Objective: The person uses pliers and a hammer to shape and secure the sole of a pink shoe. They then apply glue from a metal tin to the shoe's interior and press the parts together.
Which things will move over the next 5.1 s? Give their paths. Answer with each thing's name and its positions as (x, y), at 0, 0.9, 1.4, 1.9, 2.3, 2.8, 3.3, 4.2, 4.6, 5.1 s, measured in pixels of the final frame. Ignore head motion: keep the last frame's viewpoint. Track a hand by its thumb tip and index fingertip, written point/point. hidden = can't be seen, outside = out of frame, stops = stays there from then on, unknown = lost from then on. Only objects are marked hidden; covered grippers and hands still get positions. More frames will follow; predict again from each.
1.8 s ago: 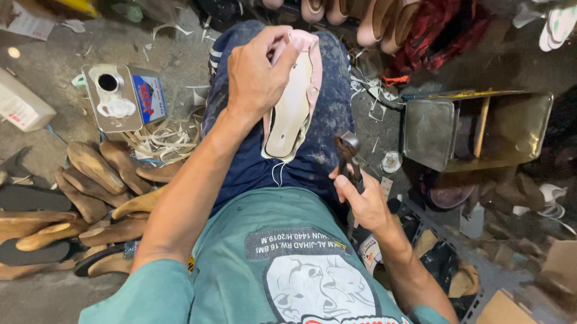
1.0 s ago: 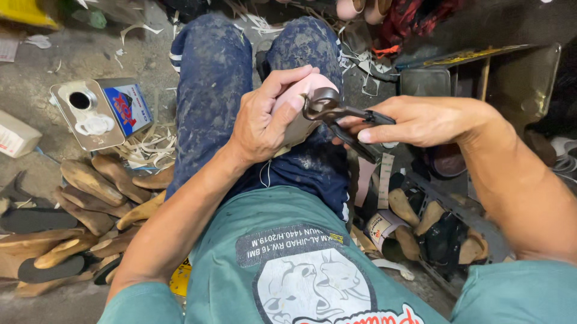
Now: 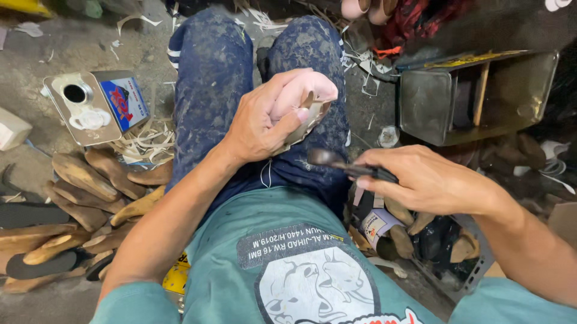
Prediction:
pink shoe on a wooden last: (300, 103) (306, 127) (295, 100) (304, 115) (307, 110) (310, 121) (299, 108) (294, 116) (293, 114) (295, 101)
black-handled lasting pliers: (350, 167) (385, 142) (363, 152) (362, 152) (356, 148) (364, 161) (348, 143) (346, 148) (341, 146) (333, 133)
left hand: (303, 110)/(309, 74) (337, 137)/(342, 101) (306, 103)/(302, 69) (315, 139)/(324, 91) (313, 132)/(326, 84) (314, 139)/(333, 97) (307, 127)/(320, 81) (316, 158)/(314, 90) (307, 116)/(316, 98) (295, 93)/(305, 72)
right hand: (360, 183)/(359, 183) (448, 150)/(443, 150) (364, 177)/(366, 161) (370, 170)/(342, 168) (356, 165)/(353, 178) (368, 178)/(350, 173) (347, 163)/(348, 175) (351, 163)/(353, 154) (344, 162)/(344, 149) (342, 152)/(334, 152)

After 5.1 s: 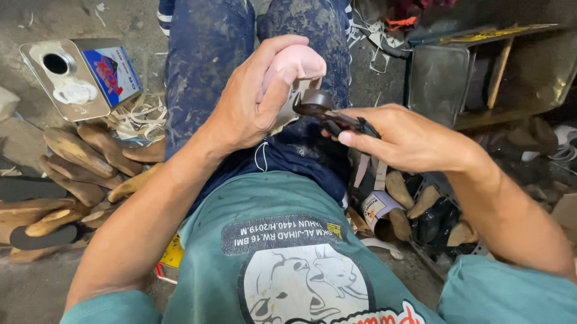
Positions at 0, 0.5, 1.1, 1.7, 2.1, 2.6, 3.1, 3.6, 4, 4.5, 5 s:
pink shoe on a wooden last: (290, 79) (293, 77) (308, 103) (300, 103) (301, 90) (293, 82) (290, 87) (285, 72) (273, 50) (271, 49) (269, 46)
black-handled lasting pliers: (334, 117) (337, 107) (343, 140) (334, 141) (317, 178) stops
cobbler's hammer with wooden handle: hidden hidden hidden hidden hidden hidden (372, 63) (407, 5) (381, 29) (371, 62) (357, 55)
left hand: (290, 71)/(302, 45) (296, 71)/(309, 48) (317, 110)/(331, 81) (308, 105)/(326, 82) (313, 97)/(321, 71) (316, 86)/(294, 22) (329, 89)/(295, 17) (304, 70)/outside (279, 24)/outside (280, 26)/outside (277, 22)/outside
right hand: (342, 139)/(334, 138) (353, 126)/(344, 111) (352, 155)/(356, 147) (330, 159)/(328, 171) (357, 112)/(345, 86) unknown

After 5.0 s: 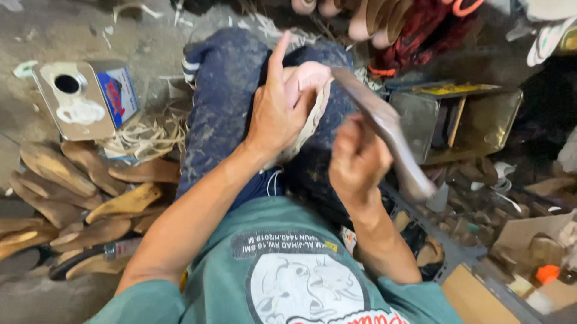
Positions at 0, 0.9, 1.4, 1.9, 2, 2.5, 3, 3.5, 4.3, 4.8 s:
pink shoe on a wooden last: (305, 101) (294, 128) (298, 131) (294, 134) (291, 130) (296, 135) (306, 152) (298, 130) (323, 133) (307, 130)
black-handled lasting pliers: (320, 205) (320, 205) (320, 205) (320, 205) (320, 205) (320, 205) (320, 205) (320, 205) (356, 156) (368, 139)
cobbler's hammer with wooden handle: (379, 117) (407, 130) (365, 151) (369, 149) (380, 138) (401, 133) hidden hidden hidden hidden
left hand: (314, 84)/(284, 34) (339, 148)/(327, 83) (340, 142)/(327, 93) (341, 146)/(327, 96) (333, 147)/(325, 95) (341, 145)/(330, 96) (339, 166)/(348, 136) (324, 141)/(324, 108) (329, 134)/(338, 101) (318, 133)/(328, 103)
right hand: (336, 122)/(332, 118) (383, 139)/(370, 143) (351, 149)/(355, 142) (355, 150)/(361, 159) (367, 157)/(370, 164) (375, 133)/(373, 125) (458, 69)/(451, 54) (338, 173)/(349, 174) (367, 172)/(348, 155) (384, 157)/(391, 167)

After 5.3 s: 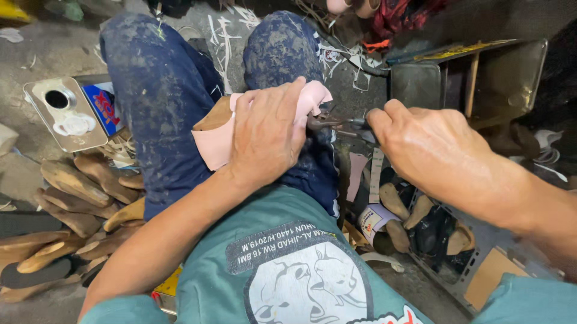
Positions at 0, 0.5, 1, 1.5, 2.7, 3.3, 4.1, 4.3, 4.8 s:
pink shoe on a wooden last: (261, 121) (256, 105) (265, 113) (263, 93) (246, 116) (255, 117) (259, 119) (264, 117) (263, 124)
black-handled lasting pliers: (347, 127) (339, 138) (346, 118) (327, 105) (323, 131) (331, 124) (328, 131) (333, 130) (328, 139)
left hand: (303, 116)/(303, 80) (289, 94)/(283, 72) (295, 122)/(298, 75) (288, 103)/(293, 58) (295, 113)/(294, 86) (294, 108)/(295, 84) (300, 107)/(299, 87) (302, 107)/(301, 89) (305, 112)/(306, 96)
right hand: (406, 131)/(391, 133) (351, 156)/(350, 145) (356, 139)/(356, 143) (337, 124)/(334, 115) (359, 156)/(358, 138) (358, 138)/(351, 114) (343, 147)/(334, 125) (344, 148)/(337, 130) (340, 160)/(337, 133)

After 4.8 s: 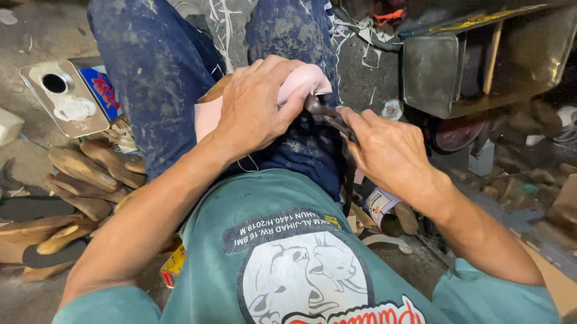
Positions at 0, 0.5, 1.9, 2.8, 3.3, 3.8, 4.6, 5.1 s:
pink shoe on a wooden last: (261, 101) (282, 78) (230, 104) (236, 105) (244, 98) (246, 87) (246, 98) (245, 76)
black-handled lasting pliers: (332, 117) (334, 102) (315, 170) stops
cobbler's hammer with wooden handle: hidden hidden hidden (380, 87) (412, 58) (358, 96) (382, 91) (499, 103)
left hand: (308, 86)/(309, 69) (303, 69)/(307, 60) (308, 89)/(290, 50) (311, 95)/(288, 23) (316, 88)/(286, 7) (309, 72)/outside (305, 115)/(285, 42) (287, 96)/(268, 22)
right hand: (345, 140)/(343, 110) (341, 124)/(327, 105) outside (360, 110)/(358, 93) (396, 87)/(388, 78) (341, 116)/(344, 102) (368, 109)/(384, 86) (481, 130)/(484, 90)

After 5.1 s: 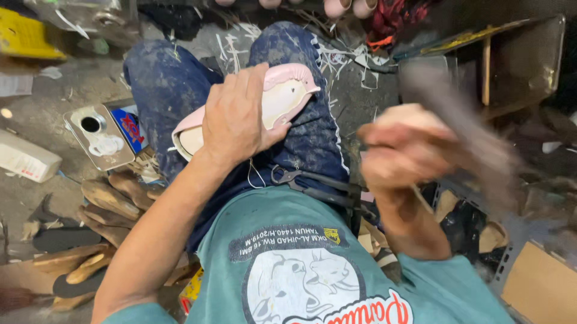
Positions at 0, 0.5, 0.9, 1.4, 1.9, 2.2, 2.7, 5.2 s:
pink shoe on a wooden last: (248, 110) (248, 114) (248, 111) (246, 124) (245, 127) (242, 125) (242, 126) (206, 101)
cobbler's hammer with wooden handle: (446, 112) (372, 91) (367, 101) (390, 105) (332, 112) (352, 80) (370, 72) hidden
left hand: (286, 123)/(263, 67) (285, 127)/(265, 71) (288, 127)/(266, 73) (295, 124)/(273, 86) (301, 109)/(270, 95) (301, 106)/(270, 94) (303, 109)/(273, 95) (193, 117)/(209, 87)
right hand: (435, 136)/(434, 104) (349, 105)/(350, 107) (330, 106)/(333, 116) (368, 116)/(364, 135) (319, 115)/(333, 113) (340, 101)/(342, 93) (359, 90)/(362, 108) unknown

